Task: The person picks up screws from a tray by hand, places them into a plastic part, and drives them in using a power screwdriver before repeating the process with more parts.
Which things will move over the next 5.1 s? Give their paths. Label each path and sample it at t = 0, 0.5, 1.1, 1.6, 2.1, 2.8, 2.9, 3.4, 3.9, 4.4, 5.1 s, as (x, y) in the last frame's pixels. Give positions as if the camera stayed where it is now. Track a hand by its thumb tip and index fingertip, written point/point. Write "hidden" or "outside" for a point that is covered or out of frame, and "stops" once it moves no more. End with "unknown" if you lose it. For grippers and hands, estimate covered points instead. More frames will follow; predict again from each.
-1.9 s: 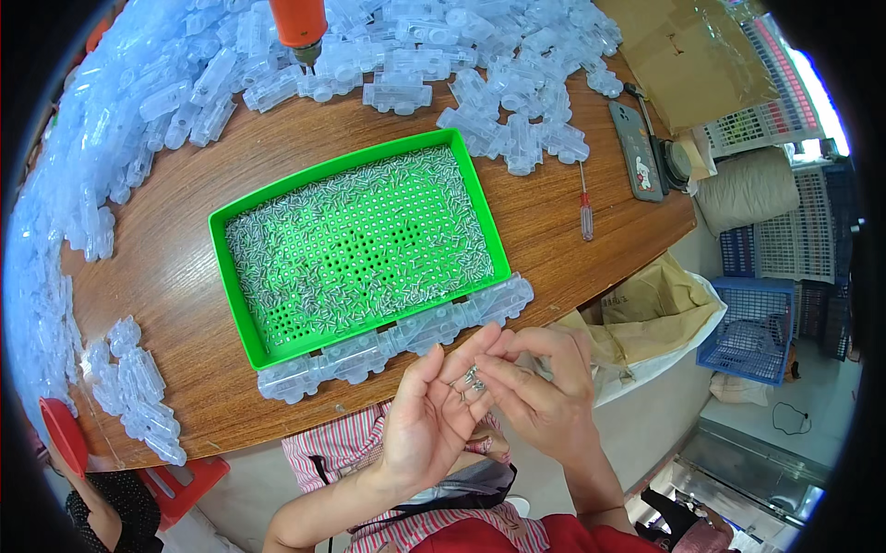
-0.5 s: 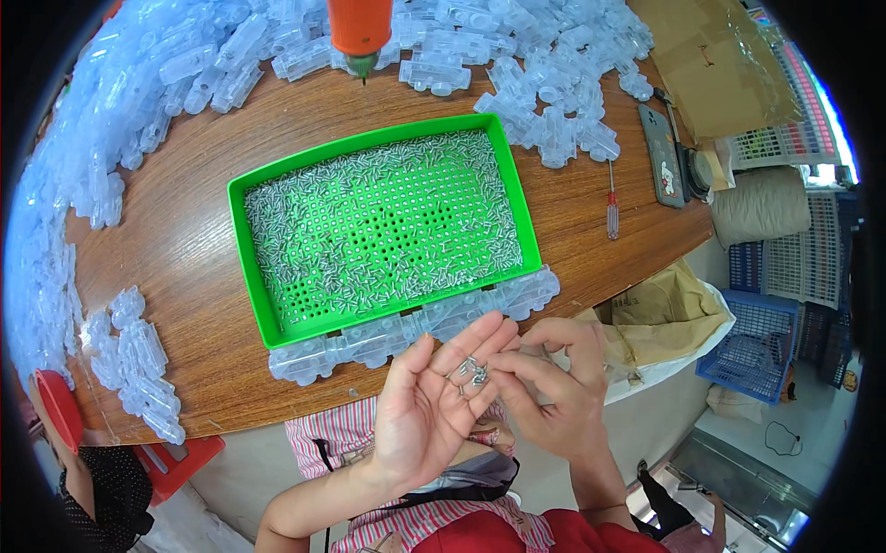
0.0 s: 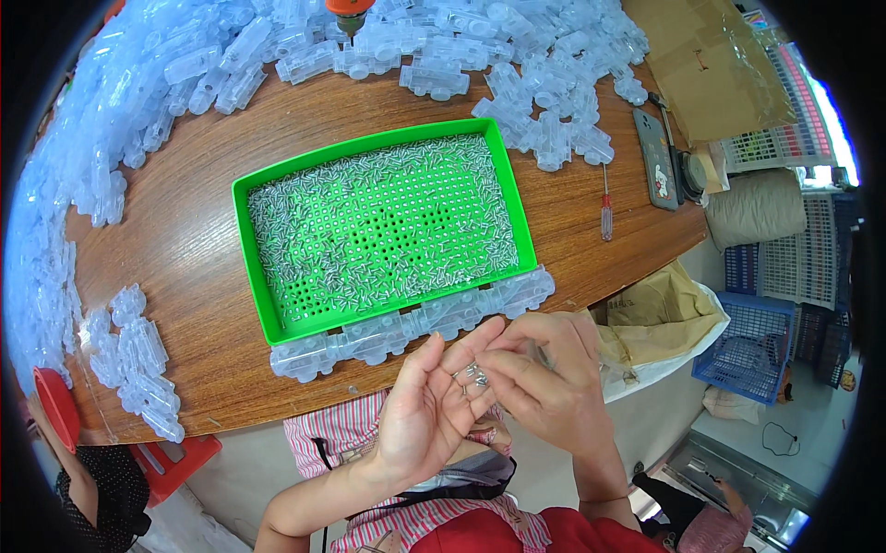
handful of small screws: (473, 376) (436, 381) (448, 375) (457, 373) (459, 384) (461, 398) hidden hidden hidden (434, 392) (438, 384)
left hand: (432, 335)/(498, 325) (409, 356)/(453, 335) (401, 342)/(464, 317) (407, 338)/(474, 315) unknown
right hand: (501, 375)/(492, 356) (498, 320)/(498, 309) (510, 359)/(513, 340) (483, 392)/(483, 370) (479, 387)/(478, 378) (485, 374)/(488, 359) (471, 386)/(473, 368) (452, 386)/(459, 351) (486, 347)/(492, 339) (478, 341)/(481, 329) (480, 385)/(474, 372)

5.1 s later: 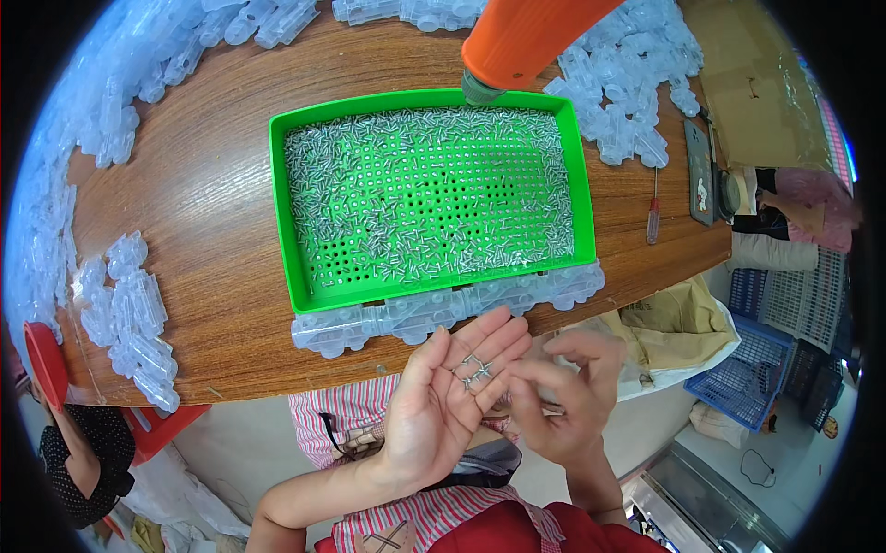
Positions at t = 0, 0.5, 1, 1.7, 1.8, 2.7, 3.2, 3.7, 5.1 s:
handful of small screws: (478, 371) (484, 376) hidden hidden hidden (454, 380) (466, 380) hidden (423, 389)
left hand: (437, 328)/(501, 315) (448, 332)/(509, 316) (491, 365)/(522, 367) (472, 347)/(494, 356) (452, 346)/(486, 344) (426, 333)/(489, 329) (420, 330)/(495, 321) (476, 365)/(496, 361) (406, 336)/(455, 350)
right hand: (521, 375)/(522, 362) (508, 377)/(511, 363) (519, 379)/(528, 362) (501, 358)/(504, 342) (509, 323)/(509, 313) (517, 344)/(520, 329) (497, 388)/(488, 376) (512, 381)/(512, 358) (480, 321)/(481, 309)

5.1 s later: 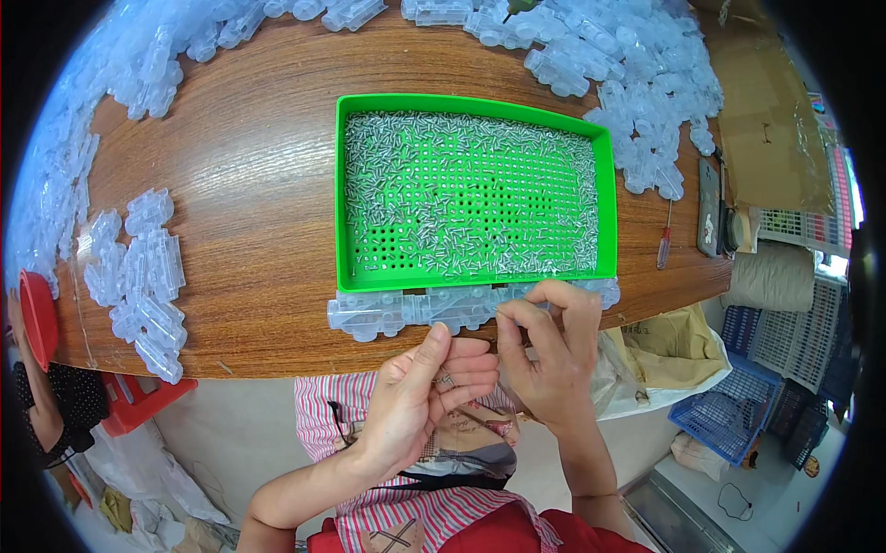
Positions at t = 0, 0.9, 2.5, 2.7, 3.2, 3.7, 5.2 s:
handful of small screws: (446, 382) (465, 379) hidden (420, 379) (439, 388) hidden (424, 396)
left hand: (436, 329)/(478, 347) (422, 319)/(499, 320) (413, 330)/(454, 353) (391, 318)/(468, 337) (395, 324)/(488, 340) (421, 341)/(460, 342) (385, 335)/(473, 338)
right hand: (506, 321)/(510, 310) (491, 392)/(493, 375) (482, 332)/(483, 324) (497, 352)/(503, 344) (463, 388)/(460, 373) (465, 337)/(468, 322) (452, 381)/(450, 375)

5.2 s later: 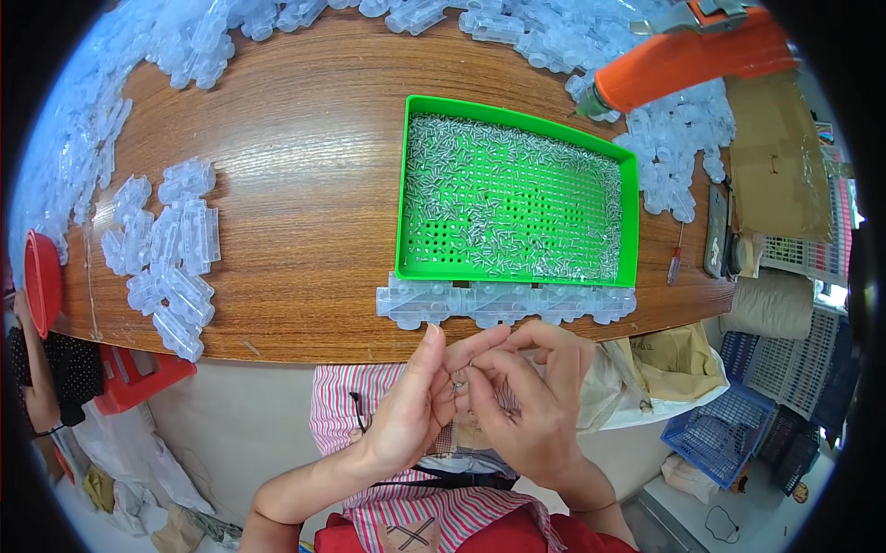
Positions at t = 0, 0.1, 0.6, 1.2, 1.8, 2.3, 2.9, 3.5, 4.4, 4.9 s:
handful of small screws: (458, 386) (458, 386) (422, 381) (427, 387) (434, 382) (428, 380) (405, 380) (408, 389) (413, 383) (412, 380)
left hand: (429, 324)/(504, 334) (436, 327)/(505, 336) (387, 318)/(457, 331) (384, 314)/(469, 334) (386, 318)/(477, 324) (390, 323)/(467, 328) (377, 332)/(436, 334) (378, 331)/(448, 338) (367, 324)/(449, 325) (384, 326)/(445, 334)
right hand: (484, 373)/(485, 367) (481, 374)/(486, 358) (481, 320)/(471, 304) (484, 361)/(480, 342) (464, 389)/(463, 373) (462, 370)/(463, 360) (445, 332)/(440, 321) (459, 352)/(456, 339) (444, 384)/(444, 369) (422, 317)/(415, 300)

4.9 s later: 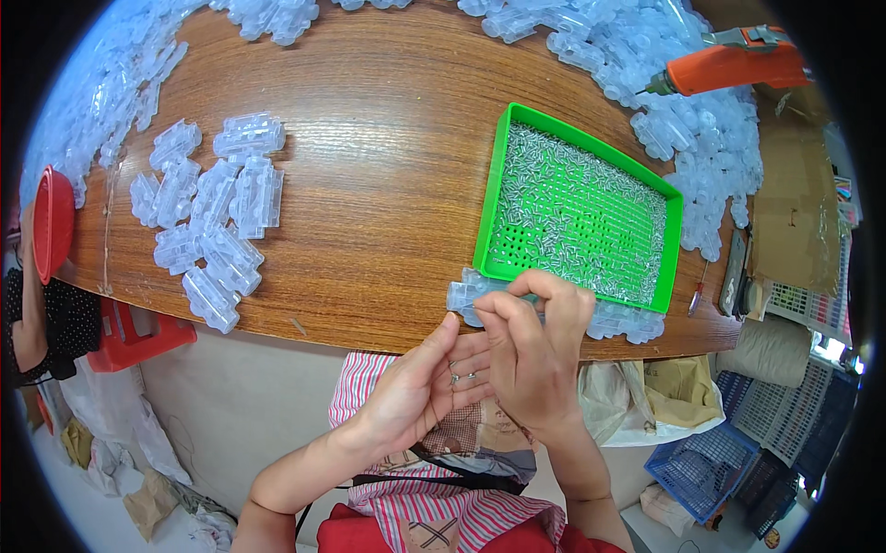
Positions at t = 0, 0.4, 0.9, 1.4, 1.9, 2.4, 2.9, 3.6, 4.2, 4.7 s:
orange power screwdriver: (728, 66) (728, 66) (728, 66) (728, 66) (728, 66) (728, 66) (768, 143) (739, 388) (663, 452) (615, 464)
handful of small screws: (462, 376) (464, 376) (475, 340) hidden hidden hidden hidden hidden hidden hidden
translucent plastic part: (471, 296) (471, 296) (471, 296) (471, 296) (471, 296) (471, 296) (471, 296) (455, 323) (485, 370) (489, 371)
left hand: (444, 320)/(497, 336) (446, 318)/(500, 333) (458, 260)/(528, 280) (566, 132)/(559, 148) (615, 136)/(588, 118) (559, 203)/(601, 155) (504, 228)/(454, 188) (458, 357)/(426, 295) (496, 384)/(490, 373) (501, 388)/(486, 376)
right hand: (488, 315)/(490, 299) (481, 323)/(475, 293) outside unknown

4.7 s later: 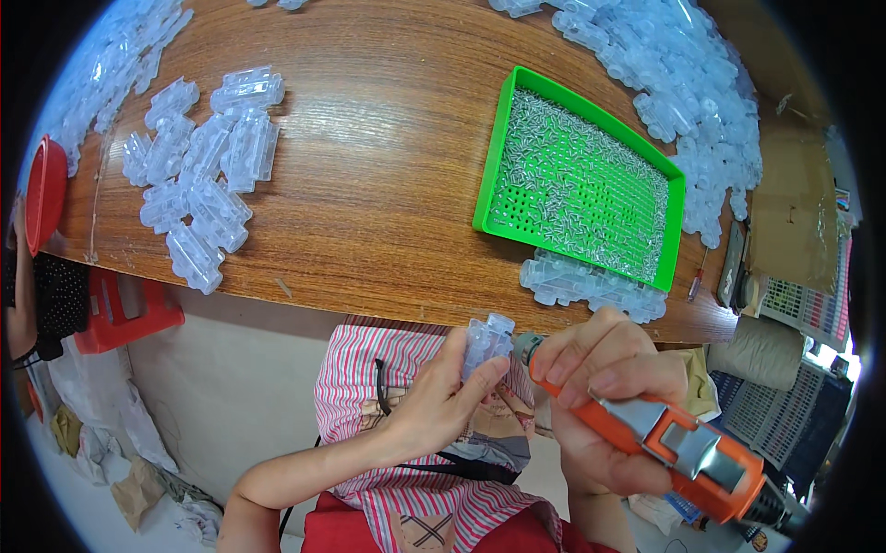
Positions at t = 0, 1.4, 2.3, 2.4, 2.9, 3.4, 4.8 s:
orange power screwdriver: (648, 429) (670, 412) (682, 406) (720, 414) (674, 424) (652, 420) (775, 367)
translucent plastic part: (487, 346) (493, 338) (502, 334) (495, 337) (479, 348) (477, 349) (439, 131)
left hand: (500, 364)/(484, 352) (501, 355)/(487, 332) (507, 349)/(494, 329) (497, 350)/(485, 329) (483, 358)/(455, 348) (487, 363)/(454, 352) (532, 266)/(542, 222)
right hand: (656, 523)/(605, 382) (683, 519)/(624, 366) (692, 512)/(644, 344) (761, 494)/(726, 347) (695, 506)/(643, 370) (670, 530)/(613, 374) (800, 390)/(749, 298)

